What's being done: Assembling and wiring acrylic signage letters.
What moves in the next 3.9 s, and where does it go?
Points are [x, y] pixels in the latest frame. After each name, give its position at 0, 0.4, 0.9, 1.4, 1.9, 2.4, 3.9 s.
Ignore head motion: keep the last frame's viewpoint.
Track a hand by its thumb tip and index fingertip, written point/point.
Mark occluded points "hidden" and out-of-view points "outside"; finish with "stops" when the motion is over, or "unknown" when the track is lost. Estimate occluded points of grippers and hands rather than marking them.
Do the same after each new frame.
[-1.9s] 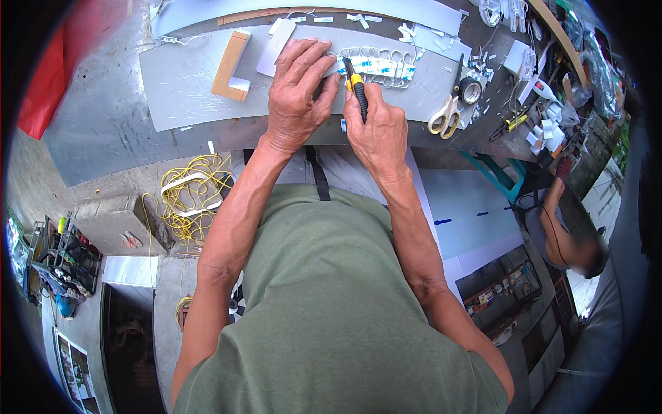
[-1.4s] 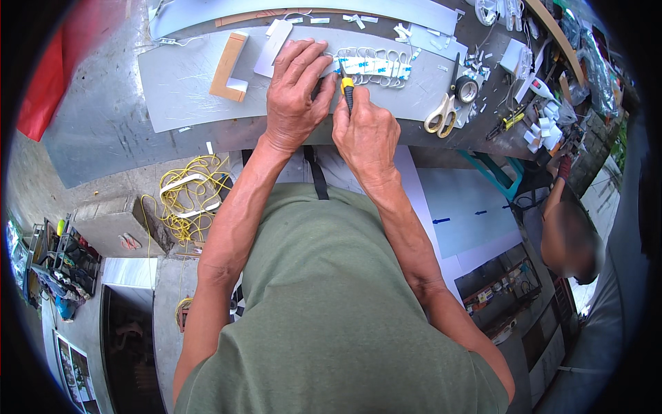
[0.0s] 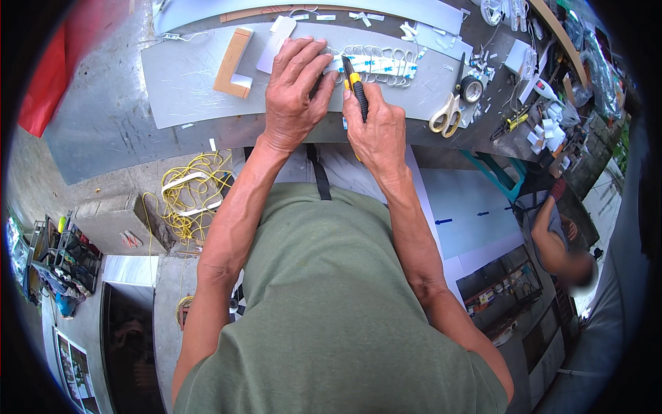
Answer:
yellow and black utility knife: [359, 90] [359, 90] [351, 95] [358, 90] [356, 91] [355, 90] [360, 106]
right hand: [347, 96]/[360, 99] [346, 96]/[359, 99] [343, 105]/[357, 107] [346, 96]/[357, 99] [342, 95]/[355, 97] [344, 95]/[353, 96] [348, 116]/[361, 118]

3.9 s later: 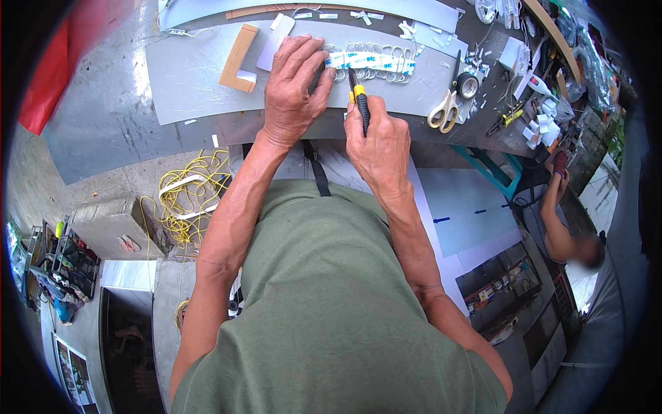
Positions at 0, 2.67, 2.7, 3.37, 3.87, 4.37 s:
yellow and black utility knife: [362, 102] [353, 87] [353, 87] [347, 88] [347, 96] [356, 88]
right hand: [351, 112]/[363, 114] [342, 92]/[354, 95] [342, 92]/[355, 96] [338, 95]/[351, 99] [340, 105]/[353, 106] [344, 95]/[358, 98]

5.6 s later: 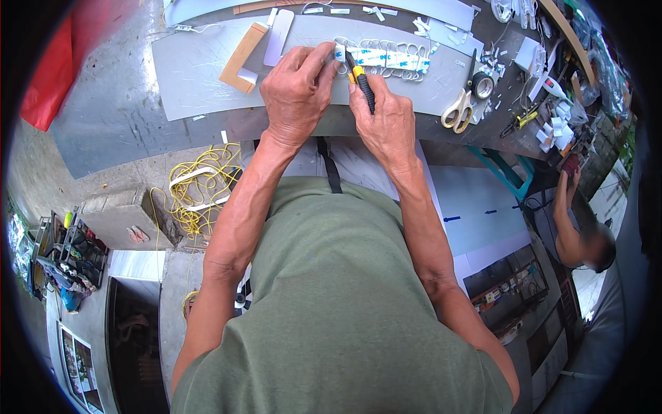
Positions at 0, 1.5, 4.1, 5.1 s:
yellow and black utility knife: [364, 84] [361, 80] [471, 100] [514, 164]
string of white wired LED modules: [383, 58] [383, 58] [383, 57] [406, 78]
left hand: [335, 65]/[333, 48] [336, 65]/[334, 50] [327, 64]/[324, 38] [415, 81]/[402, 58]
right hand: [354, 89]/[367, 95] [351, 85]/[362, 91] [466, 100]/[473, 92] [423, 77]/[428, 63]

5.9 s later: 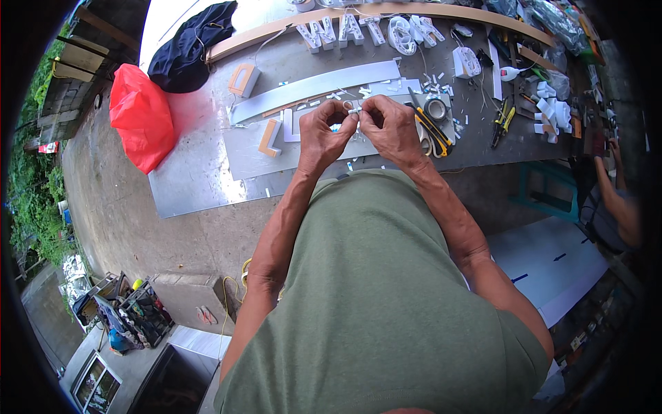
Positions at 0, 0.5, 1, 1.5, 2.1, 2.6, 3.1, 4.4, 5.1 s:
string of white wired LED modules: [352, 120] [352, 130] [356, 132] [364, 121] [379, 107] [369, 111] [364, 120] [361, 124] [362, 128]
left hand: [356, 117]/[351, 114] [348, 117]/[349, 111] [353, 122]/[355, 115] [362, 117]/[367, 102] [361, 134]/[365, 115] [358, 128]/[363, 93] [362, 130]/[358, 115] [362, 136]/[356, 116] [363, 138]/[359, 134]
right hand: [362, 114]/[365, 109] [372, 109]/[369, 101] [374, 116]/[371, 117] [400, 100]/[390, 99] [423, 83]/[417, 82] [370, 108]/[365, 117] [371, 121]/[367, 123] [369, 127]/[367, 124] [368, 133]/[368, 130]

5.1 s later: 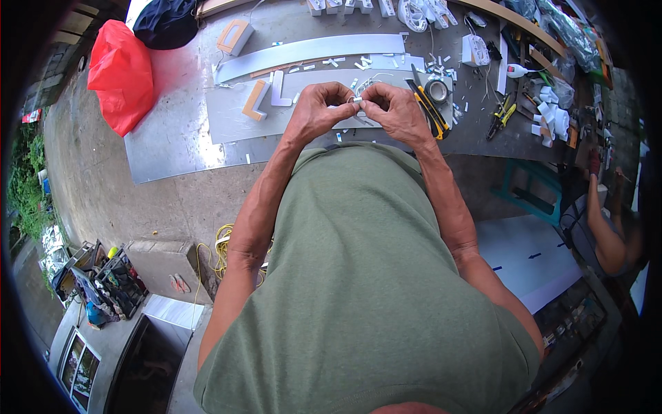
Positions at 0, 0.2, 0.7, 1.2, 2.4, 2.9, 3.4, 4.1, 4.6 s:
left hand: [358, 109]/[354, 104] [359, 106]/[355, 102] [357, 106]/[357, 104] [348, 98]/[352, 90] [359, 107]/[355, 100] [359, 107]/[354, 103] [355, 109]/[358, 100] [347, 122]/[346, 107] [358, 116]/[351, 104]
right hand: [364, 104]/[365, 101] [364, 101]/[366, 98] [371, 100]/[366, 100] [390, 90]/[392, 90] [366, 105]/[365, 107] [365, 104]/[367, 104] [384, 97]/[381, 100] [398, 97]/[400, 93] [365, 109]/[364, 107]

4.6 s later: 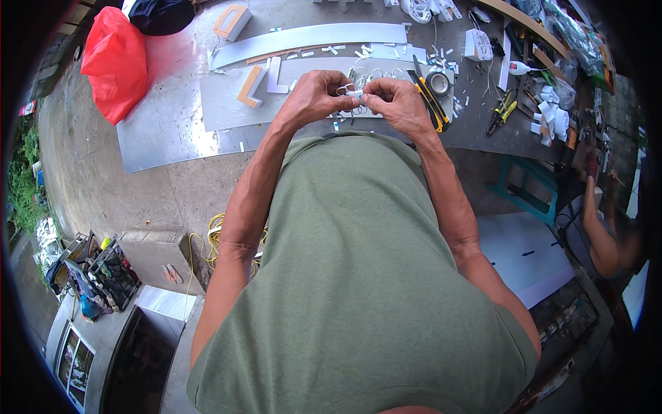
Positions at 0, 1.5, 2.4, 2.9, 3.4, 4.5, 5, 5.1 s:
left hand: [357, 104]/[350, 92] [356, 101]/[358, 85] [361, 101]/[363, 69] [361, 97]/[359, 78] [359, 100]/[353, 95] [352, 95]/[352, 92] stops
right hand: [364, 97]/[363, 95] [378, 87]/[381, 86] [375, 92]/[375, 87] [368, 96]/[368, 93] [366, 97]/[365, 93] [381, 94]/[378, 90] [368, 99]/[365, 91] [370, 109]/[368, 103]

